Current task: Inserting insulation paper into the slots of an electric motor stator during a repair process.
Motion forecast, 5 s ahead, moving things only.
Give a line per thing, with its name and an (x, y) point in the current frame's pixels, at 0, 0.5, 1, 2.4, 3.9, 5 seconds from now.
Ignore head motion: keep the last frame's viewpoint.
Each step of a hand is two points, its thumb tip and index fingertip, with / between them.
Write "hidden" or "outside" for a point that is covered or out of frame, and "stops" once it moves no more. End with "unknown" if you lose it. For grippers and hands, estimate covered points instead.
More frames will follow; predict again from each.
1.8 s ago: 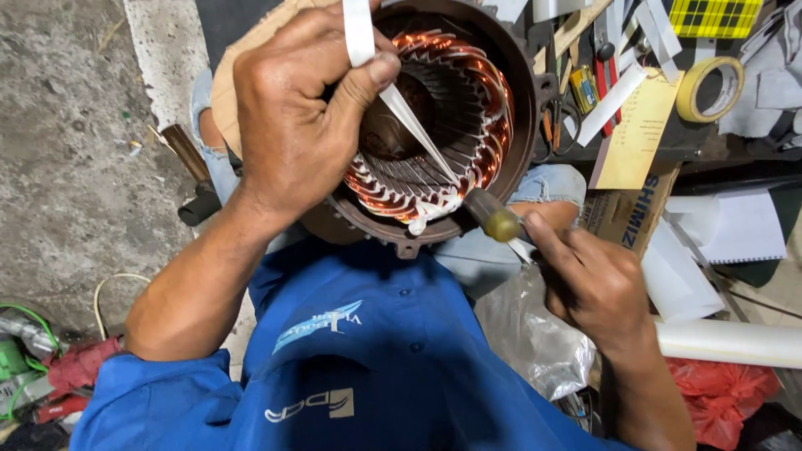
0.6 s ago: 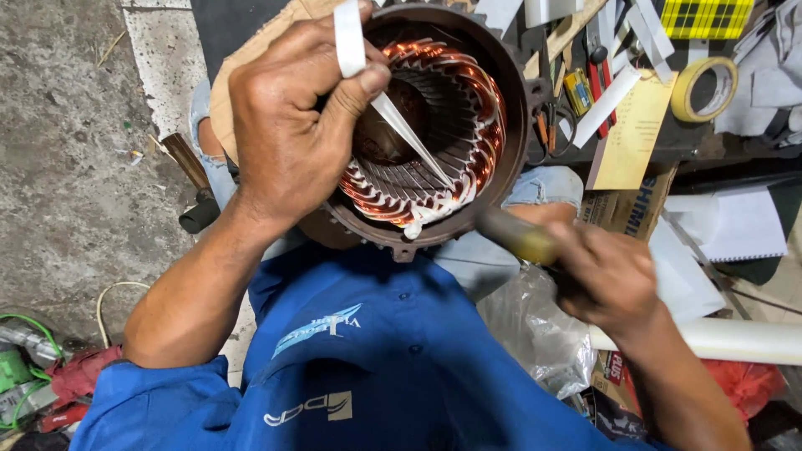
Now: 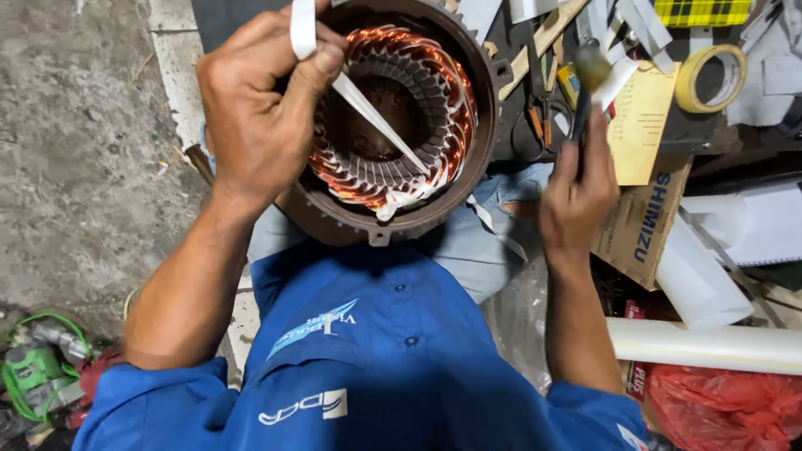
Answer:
electric motor stator with copper windings: (386, 115) (389, 123) (382, 137) (395, 111) (390, 120) (393, 134)
long white binding tape: (343, 85) (350, 92) (348, 108) (341, 90) (339, 100) (343, 114)
small hammer with black handle: (585, 98) (555, 116) stops
flat wooden stick: (541, 43) (541, 43) (541, 43) (541, 43) (552, 108) (637, 138)
left hand: (337, 49)/(346, 47) (345, 54)/(350, 58) (341, 72)/(347, 85) (341, 67)/(349, 73) (333, 73)/(342, 78) (338, 89)/(345, 91)
right hand: (570, 150)/(596, 106) (456, 199)/(457, 182) (434, 208)/(439, 208) (522, 71)/(481, 24) (552, 105)/(547, 101) (619, 118)/(602, 146)

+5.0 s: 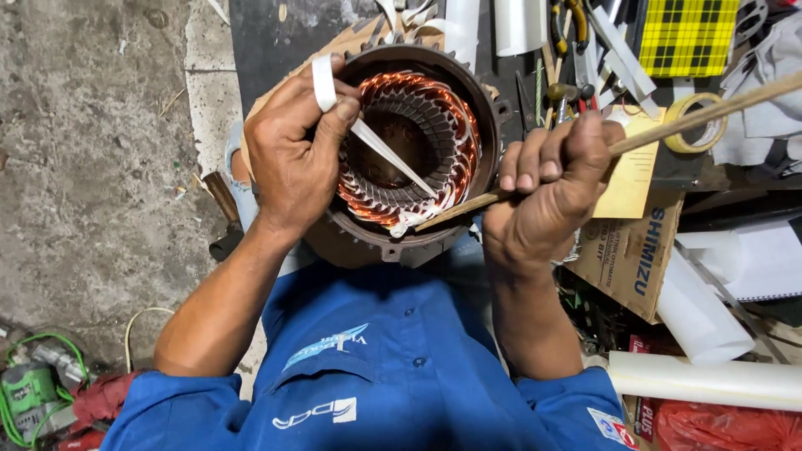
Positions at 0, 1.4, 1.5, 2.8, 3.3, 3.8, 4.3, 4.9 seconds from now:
electric motor stator with copper windings: (401, 148) (386, 150) (390, 139) (390, 177) (354, 213) (347, 185) (347, 185) (383, 147)
long white binding tape: (358, 128) (343, 147) (345, 140) (363, 143) (391, 112) (390, 132) (400, 107) (443, 145)
flat wooden stick: (614, 148) (519, 95) stops
left hand: (355, 106)/(361, 108) (333, 124)/(351, 130) (337, 121)/(353, 127) (365, 116)/(368, 131) (405, 133)/(389, 147) (373, 112)/(386, 119) (395, 178)/(388, 178) (391, 195)/(386, 207)
right hand: (595, 129)/(583, 154) (525, 103)/(474, 66) (517, 101)/(470, 70) (486, 222)/(501, 156) (386, 169)/(395, 159) (377, 140)/(387, 141) (389, 130)/(404, 130) (434, 181)/(440, 171)

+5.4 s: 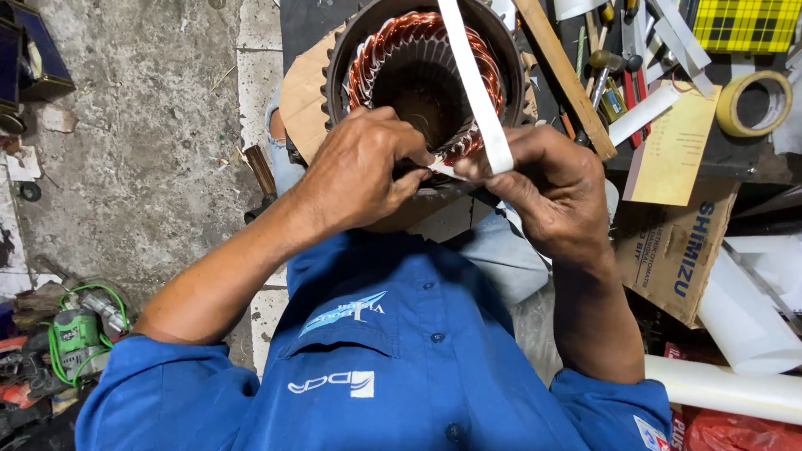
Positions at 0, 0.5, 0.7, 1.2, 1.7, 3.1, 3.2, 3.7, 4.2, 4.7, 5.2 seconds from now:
electric motor stator with copper windings: (426, 90) (439, 106) (434, 100) (433, 65) (416, 18) (463, 50) (466, 53) (484, 58) (463, 56) (455, 72) (422, 102)
long white binding tape: (495, 145) (479, 204) (486, 190) (529, 83) (516, 59) (624, 276) (637, 297) (523, 301) (500, 245) (500, 250) (513, 288)
left hand: (415, 176)/(415, 167) (415, 168)/(423, 167) (441, 210)/(440, 173) (445, 195)/(449, 165) (444, 182)/(445, 160) (453, 201)/(442, 182) (453, 200)/(441, 182) (451, 199)/(438, 182) (457, 204)/(442, 185) (458, 209)/(441, 191) (440, 211)/(428, 192)
right hand: (485, 183)/(492, 170) (466, 235)/(468, 231) (472, 235)/(476, 229) (579, 195)/(575, 185) (457, 194)/(454, 169) (710, 259)/(732, 340) (773, 368)/(762, 405) (601, 351)/(616, 352) outside outside unknown

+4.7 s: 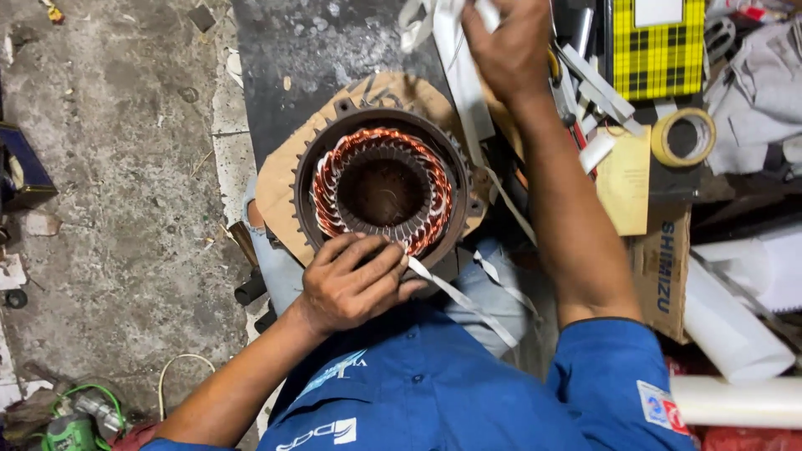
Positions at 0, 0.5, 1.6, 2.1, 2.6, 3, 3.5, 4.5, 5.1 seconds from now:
electric motor stator with copper windings: (382, 194) (367, 198) (370, 199) (372, 194) (362, 206) (361, 199) (366, 183) (385, 176) (391, 178)
long white binding tape: (466, 303) (477, 345) (498, 355) (499, 352) (479, 341) (433, 320) (452, 327) (525, 201) (502, 251)
copper wire lacing needle: hidden hidden hidden (577, 280) (378, 292) (399, 320) (503, 395) (473, 258) (445, 266)
left hand: (420, 276)/(402, 263) (403, 283)/(390, 267) (407, 292)/(392, 266) (404, 285)/(391, 263) (386, 307)/(386, 269) (375, 281)/(386, 267) (394, 275)/(392, 252) (401, 247)/(394, 241) (394, 248)/(398, 242)

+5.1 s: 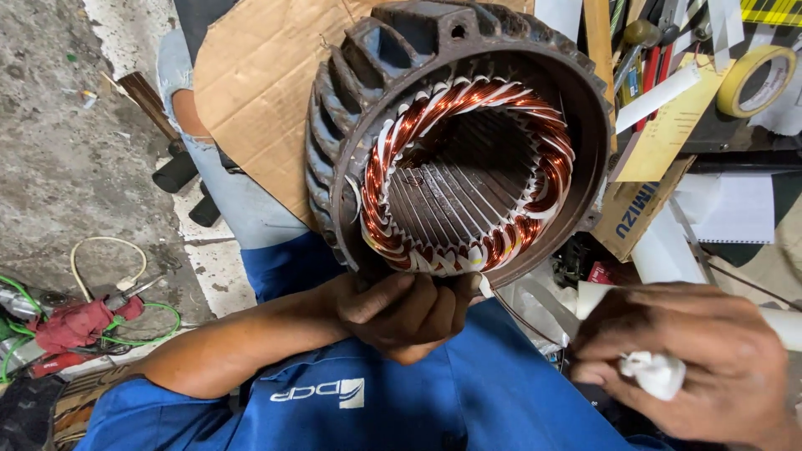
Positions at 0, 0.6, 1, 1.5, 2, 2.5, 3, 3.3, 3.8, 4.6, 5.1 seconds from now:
electric motor stator with copper windings: (461, 157) (453, 159) (459, 155) (460, 174) (461, 217) (461, 178) (450, 139) (449, 137) (450, 133) (456, 136) (453, 141)
long white binding tape: (654, 373) (588, 363) (593, 356) (594, 326) (596, 347) (568, 338) (588, 326) (587, 328) (620, 302) (581, 386) (680, 399)
copper wire lacing needle: (533, 326) (518, 314) (510, 304) (511, 312) (509, 344) (527, 305) (528, 301) (533, 309) (562, 329) (515, 303) (519, 316)
left hand: (458, 282)/(465, 273) (466, 281)/(464, 270) (473, 291)/(469, 271) (480, 287)/(469, 284) (471, 324)/(475, 311) (480, 301)/(473, 287) (472, 281)/(465, 266) (473, 282)/(467, 263) (469, 276)/(469, 268) (461, 263)/(472, 266) (460, 266)/(464, 263)
right hand: (581, 378)/(592, 356) (528, 361)/(528, 324) (524, 344)/(529, 320) (528, 321)/(533, 329) (522, 349)/(532, 354) (496, 317)/(485, 273) (496, 274)/(486, 254) (495, 276)/(479, 256) (535, 262)/(496, 221) (563, 359)/(532, 337) (546, 354)/(553, 343)

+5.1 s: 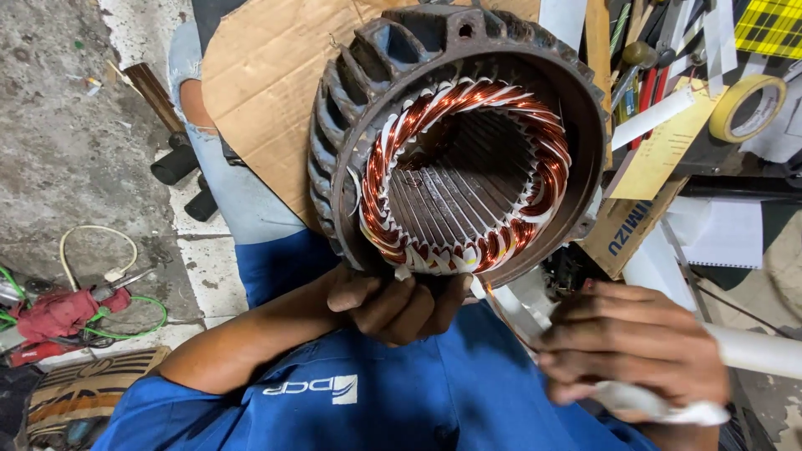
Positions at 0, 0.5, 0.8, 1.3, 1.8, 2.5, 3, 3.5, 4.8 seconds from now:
electric motor stator with copper windings: (461, 157) (458, 165) (459, 163) (455, 165) (454, 163) (455, 165) (455, 159) (453, 162) (457, 183)
long white binding tape: (652, 406) (675, 288) (655, 277) (616, 340) (596, 375) (522, 363) (527, 359) (510, 352) (499, 314)
copper wire lacing needle: (511, 323) (542, 307) (534, 296) (510, 292) (499, 284) (492, 287) (494, 283) (493, 289) (471, 266)
left hand: (458, 273)/(464, 272) (460, 277)/(468, 286) (462, 278)/(471, 286) (458, 283)/(462, 281) (449, 273)/(457, 278) (449, 274)/(460, 277) (457, 280)/(461, 276) (449, 279)/(459, 279) (474, 316)/(475, 296)
right hand: (534, 360)/(541, 350) (585, 319)/(588, 304) (567, 310)/(567, 304) (560, 340)/(547, 319) (514, 337)/(519, 319) (501, 333)/(493, 303) (494, 315)/(501, 300) (500, 338)/(503, 312) (497, 235)/(513, 247)

